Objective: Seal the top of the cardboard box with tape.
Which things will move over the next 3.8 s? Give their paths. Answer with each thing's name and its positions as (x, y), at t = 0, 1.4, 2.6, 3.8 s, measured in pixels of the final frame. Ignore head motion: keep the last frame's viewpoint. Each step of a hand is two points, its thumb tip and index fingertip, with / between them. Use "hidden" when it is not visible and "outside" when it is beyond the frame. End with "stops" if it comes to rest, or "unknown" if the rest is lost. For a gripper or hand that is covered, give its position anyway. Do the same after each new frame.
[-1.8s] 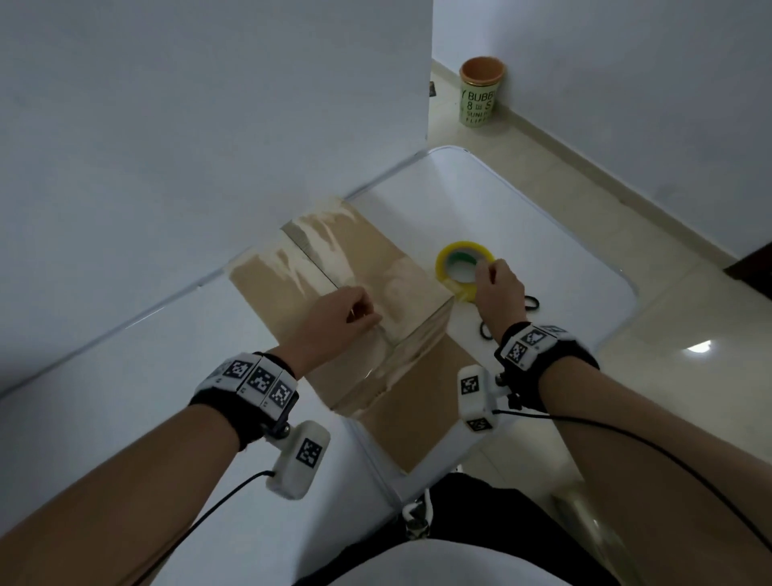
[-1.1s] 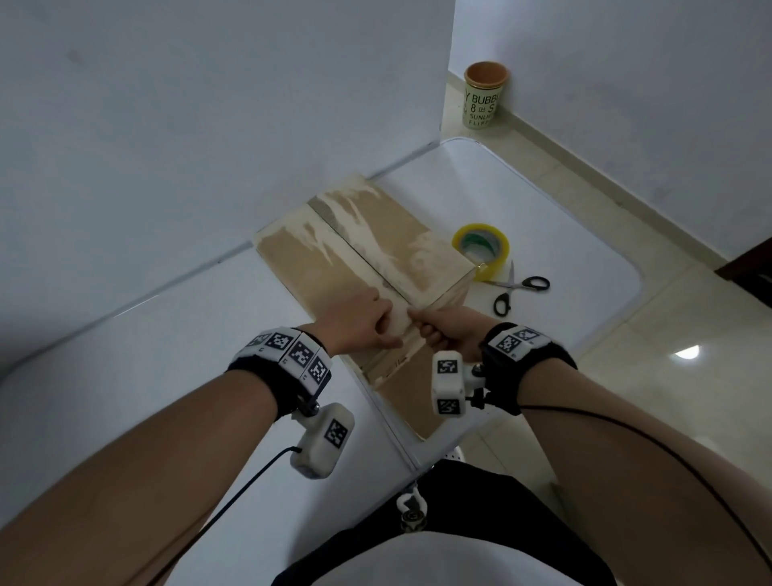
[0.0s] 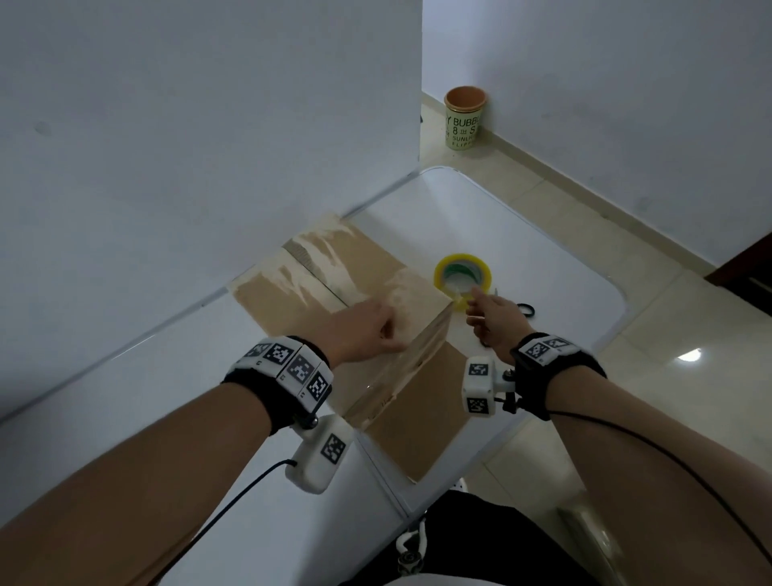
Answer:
brown cardboard box: (347, 320) (347, 320) (347, 320) (312, 376)
left hand: (408, 344)/(385, 336) (443, 325)/(438, 273) (431, 342)/(422, 279) (384, 375)/(318, 316)
right hand: (473, 286)/(465, 305) (447, 292)/(445, 290) (432, 291)/(427, 306) (411, 329)/(407, 335)

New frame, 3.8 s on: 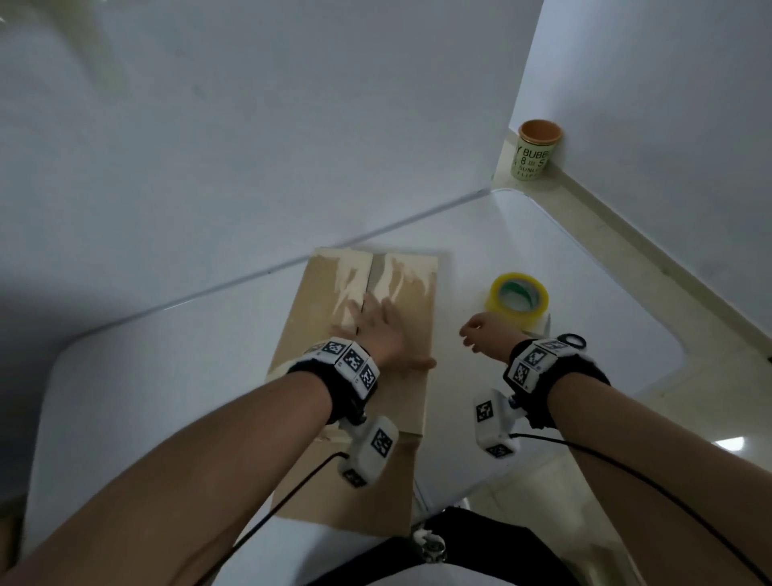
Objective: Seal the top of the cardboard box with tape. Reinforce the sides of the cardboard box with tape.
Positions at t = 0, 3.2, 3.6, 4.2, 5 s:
brown cardboard box: (359, 356) hidden (404, 309) (399, 308) (402, 319)
yellow roll of clear tape: (517, 300) (517, 300) (517, 300) (519, 298) (490, 224)

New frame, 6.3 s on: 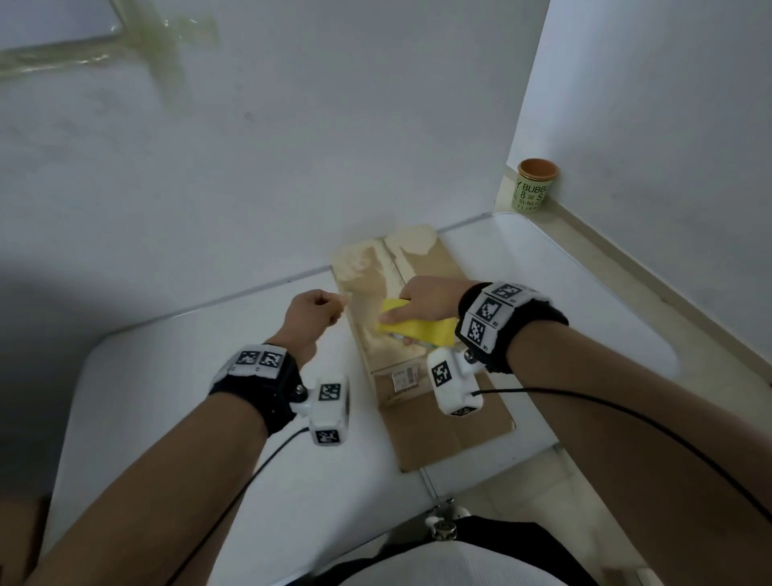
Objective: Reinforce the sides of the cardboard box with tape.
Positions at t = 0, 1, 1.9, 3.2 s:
yellow roll of clear tape: (420, 323) (481, 323) (496, 341) (456, 358)
left hand: (344, 304)/(343, 308) (328, 297)/(326, 301) (371, 365)/(374, 361) (355, 374)/(366, 372)
right hand: (377, 316)/(408, 333) (443, 315)/(482, 310) (469, 349)/(481, 335) (431, 356)/(443, 344)

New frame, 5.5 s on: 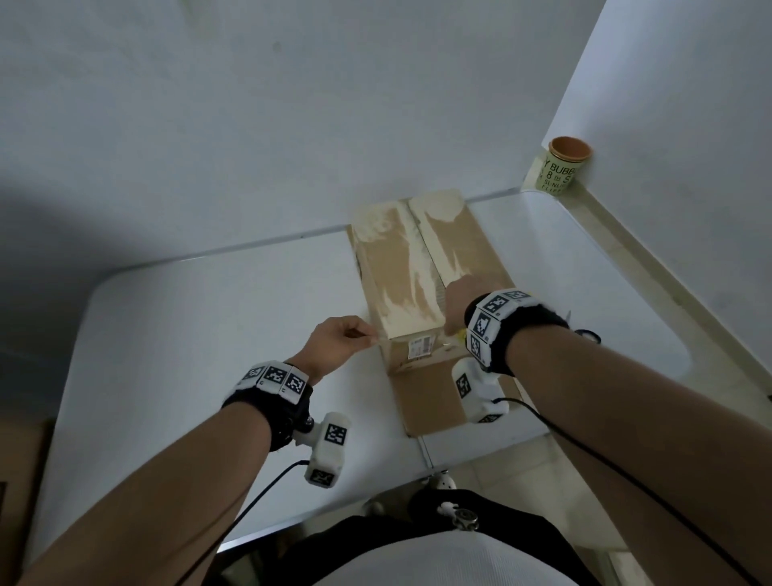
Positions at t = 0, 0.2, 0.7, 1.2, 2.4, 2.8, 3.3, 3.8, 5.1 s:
yellow roll of clear tape: (463, 333) (464, 333) (468, 333) (470, 331) (479, 323) (508, 326) (559, 302) (552, 345) (532, 293)
left hand: (376, 340)/(374, 339) (376, 334)/(375, 333) (380, 324)/(362, 322) (385, 327)/(392, 339) (448, 341)/(449, 300) (449, 330)/(471, 278) (448, 333)/(470, 276) (448, 333)/(471, 275) (452, 339)/(471, 278)
right hand: (449, 317)/(457, 306) (447, 317)/(453, 308) (448, 324)/(457, 311) (442, 321)/(459, 305) (449, 304)/(461, 280) (477, 320)/(488, 314) (515, 314)/(542, 302) (540, 329)/(555, 328) (538, 291)/(544, 295)

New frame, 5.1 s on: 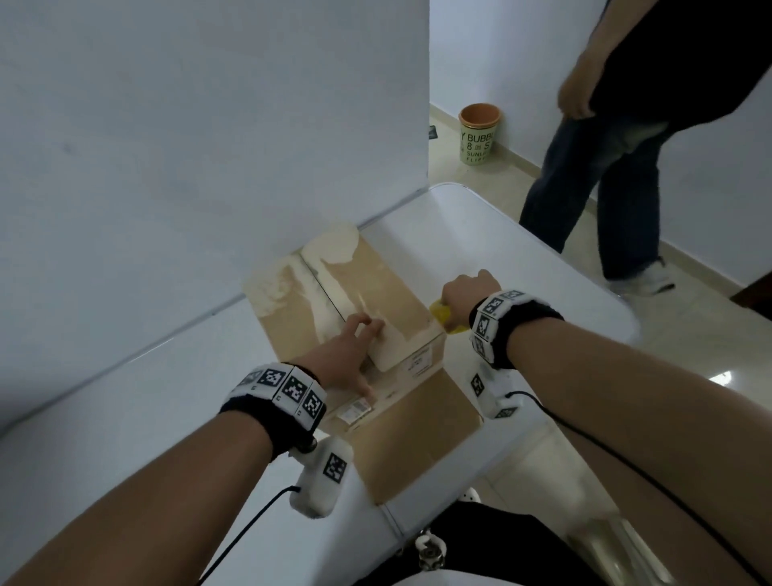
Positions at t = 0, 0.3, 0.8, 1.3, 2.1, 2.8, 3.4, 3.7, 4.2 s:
yellow roll of clear tape: (449, 317) (451, 316) (467, 317) (467, 287) (473, 291) (476, 280) (478, 282) stops
black-handled scissors: hidden hidden (499, 330) (499, 330) (499, 330) (497, 337) (495, 340) (494, 348) (499, 351)
left hand: (376, 399)/(382, 321) (446, 341)/(440, 299) (440, 347)/(433, 300) (442, 347)/(435, 295) (458, 313)/(454, 300) (481, 289)/(461, 300) (480, 288)/(468, 299) stops
right hand: (454, 312)/(461, 316) (451, 315)/(459, 312) (463, 323)/(474, 308) (463, 297)/(466, 294) (488, 255)/(475, 256) (500, 349)/(514, 330) (490, 361)/(513, 335) (503, 359)/(509, 336) (509, 350)/(510, 347)

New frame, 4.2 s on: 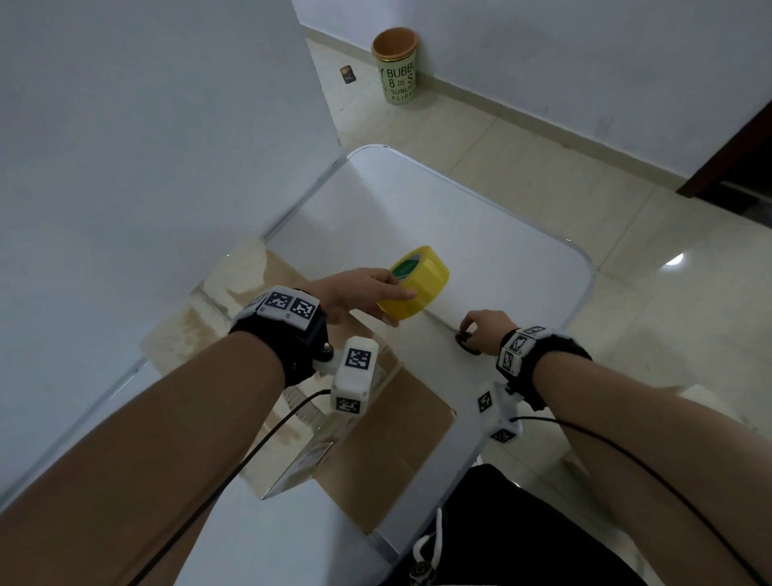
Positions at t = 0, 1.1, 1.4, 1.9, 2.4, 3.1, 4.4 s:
yellow roll of clear tape: (415, 283) (420, 283) (421, 282) (420, 280) (420, 281) (412, 262) (414, 264)
black-handled scissors: (456, 333) (425, 353) (427, 347) (431, 349) (433, 351) (440, 346) (436, 305)
left hand: (417, 294)/(405, 299) (417, 295)/(410, 299) (419, 294)/(411, 298) (416, 294)/(410, 298) (417, 295)/(411, 298) (410, 274)/(404, 281) (384, 260)/(386, 248)
right hand: (465, 336)/(466, 329) (418, 367)/(410, 363) (414, 360)/(409, 359) (425, 371)/(424, 367) (428, 374)/(418, 363) (433, 369)/(435, 365) (410, 273)/(416, 260)

